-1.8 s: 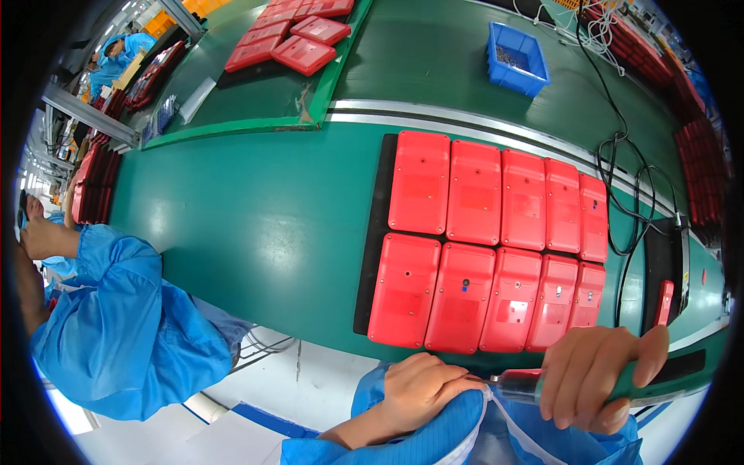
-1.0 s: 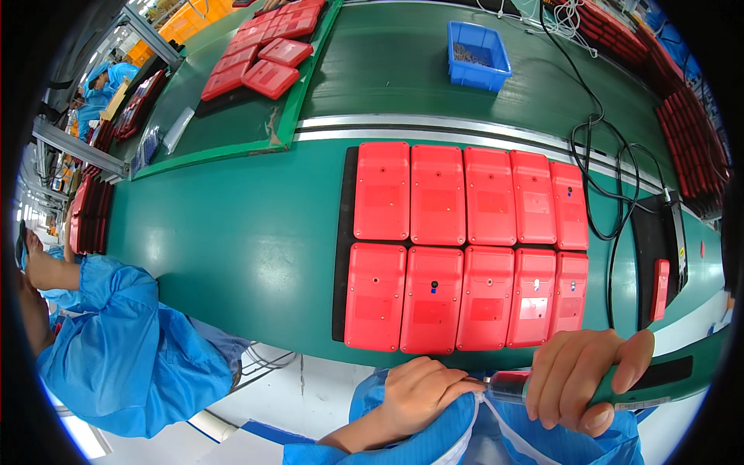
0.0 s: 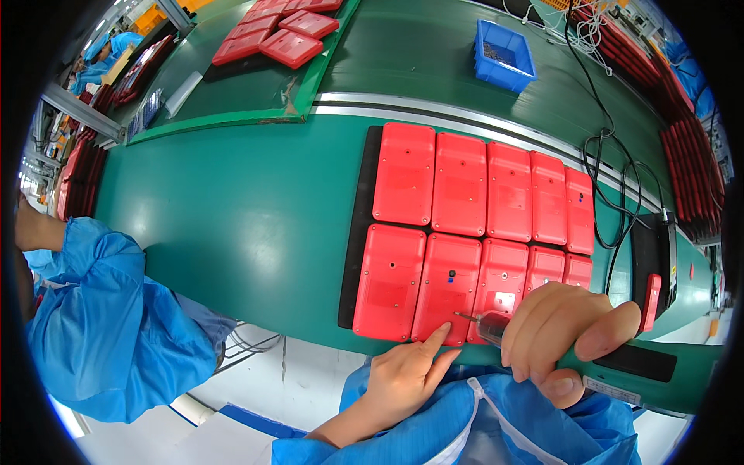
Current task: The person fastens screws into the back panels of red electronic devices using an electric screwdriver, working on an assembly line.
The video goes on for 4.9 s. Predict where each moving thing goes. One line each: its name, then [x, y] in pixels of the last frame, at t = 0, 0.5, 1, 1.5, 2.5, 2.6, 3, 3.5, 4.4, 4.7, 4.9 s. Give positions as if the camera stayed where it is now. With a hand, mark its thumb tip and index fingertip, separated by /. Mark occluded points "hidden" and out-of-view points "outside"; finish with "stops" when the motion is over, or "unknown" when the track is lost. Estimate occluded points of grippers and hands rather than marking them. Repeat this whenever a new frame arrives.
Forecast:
green electric screwdriver: [593, 363] [580, 365] [578, 363] [664, 367] [671, 265] [671, 267] [680, 274] [681, 282] [684, 283] [682, 285] [683, 289]
red electronic device: [389, 282] [389, 282] [389, 282] [383, 279] [206, 232] stops
left hand: [452, 352]/[445, 324] [455, 351]/[450, 324] [393, 340]/[370, 312] [405, 335]/[357, 300] [191, 264]/[192, 260] [226, 270]/[235, 256] [534, 237]/[547, 237] [546, 236]/[563, 244] [561, 272]/[564, 279] [558, 262]/[566, 269] [553, 254]/[562, 268]
right hand: [549, 397]/[589, 343] [509, 382]/[553, 351] [488, 345]/[517, 346] [642, 368]/[669, 321] [665, 250]/[667, 231] [666, 251]/[667, 233] [676, 266]/[677, 245] [677, 282]/[677, 261] [691, 287]/[697, 259] [692, 293]/[695, 267] [694, 297]/[697, 271]

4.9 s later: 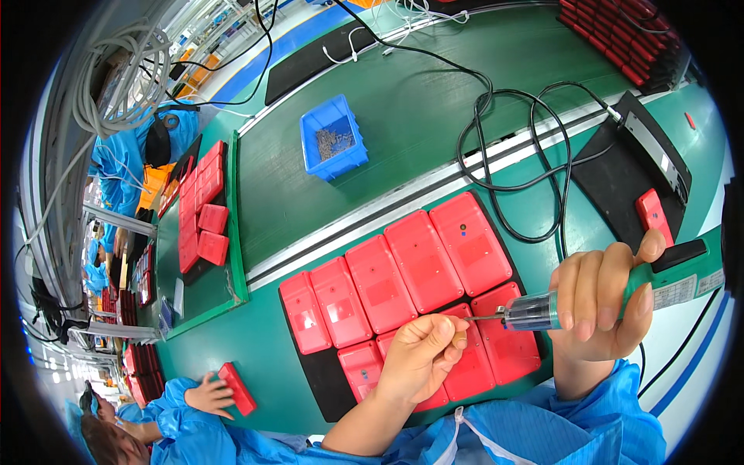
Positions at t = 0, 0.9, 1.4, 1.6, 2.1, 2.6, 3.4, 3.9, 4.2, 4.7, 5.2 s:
green electric screwdriver: [622, 289] [614, 341] [649, 361] [636, 391] [607, 407] [595, 408] [590, 404] [616, 416] [617, 437] [600, 445] outside
bunch of small screws: hidden hidden [478, 414] [496, 420] hidden hidden hidden [492, 423] hidden hidden hidden
left hand: [439, 319]/[459, 323] [439, 306]/[460, 325] [473, 391]/[501, 379] [498, 403]/[520, 392] [502, 398]/[519, 381] [495, 395]/[515, 381] [494, 394]/[514, 399] [493, 401]/[513, 396] [496, 396]/[520, 392] [476, 402]/[496, 405] [471, 404]/[487, 404]
right hand: [654, 288]/[649, 233] [627, 376]/[646, 302] [634, 389]/[657, 328] [592, 406]/[629, 366] [549, 411]/[579, 389] [540, 409]/[565, 390] [542, 383]/[559, 377] [580, 405]/[603, 395] [597, 444]/[619, 415] [600, 459]/[617, 415] outside/[602, 448]

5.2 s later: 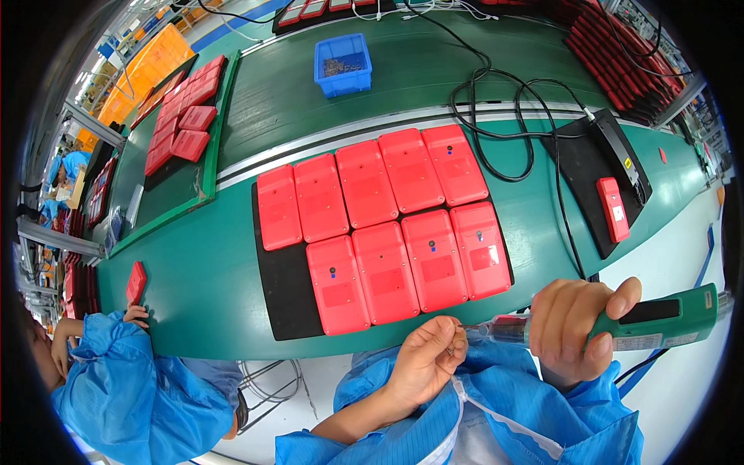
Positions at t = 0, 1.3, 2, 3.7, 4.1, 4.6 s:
green electric screwdriver: [602, 327] [577, 348] [551, 299] [549, 358] [534, 369] [488, 314]
left hand: [443, 323]/[459, 325] [445, 324]/[459, 335] [433, 328]/[449, 330] [397, 316]/[423, 325] [400, 318]/[427, 334] [397, 328]/[426, 326]
right hand: [602, 345]/[615, 302] [562, 380]/[585, 336] [502, 304]/[531, 272] [515, 381]/[556, 331] [483, 400]/[520, 359] [433, 322]/[454, 293]

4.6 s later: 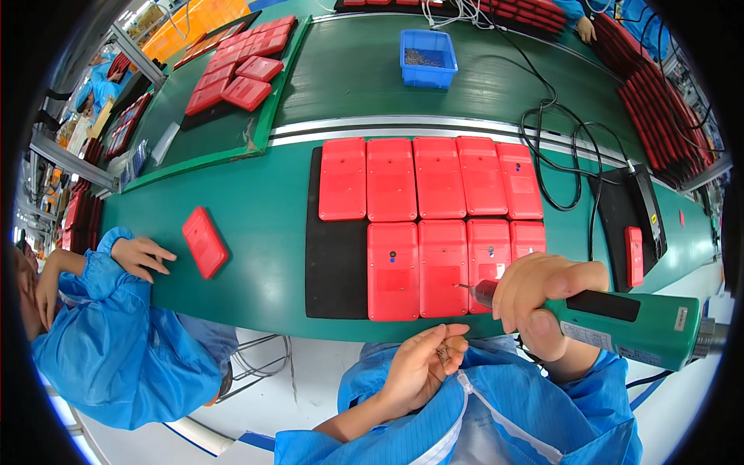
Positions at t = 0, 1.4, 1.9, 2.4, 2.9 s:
green electric screwdriver: [575, 314] [536, 345] [530, 345] [539, 313] [544, 259]
left hand: [437, 324]/[464, 328] [438, 320]/[466, 315] [440, 321]/[465, 312] [440, 322]/[464, 312] [433, 324]/[456, 309]
right hand: [520, 318]/[556, 292] [481, 348]/[507, 327] [482, 354]/[502, 328] [478, 322]/[489, 302] [475, 265]/[483, 262]

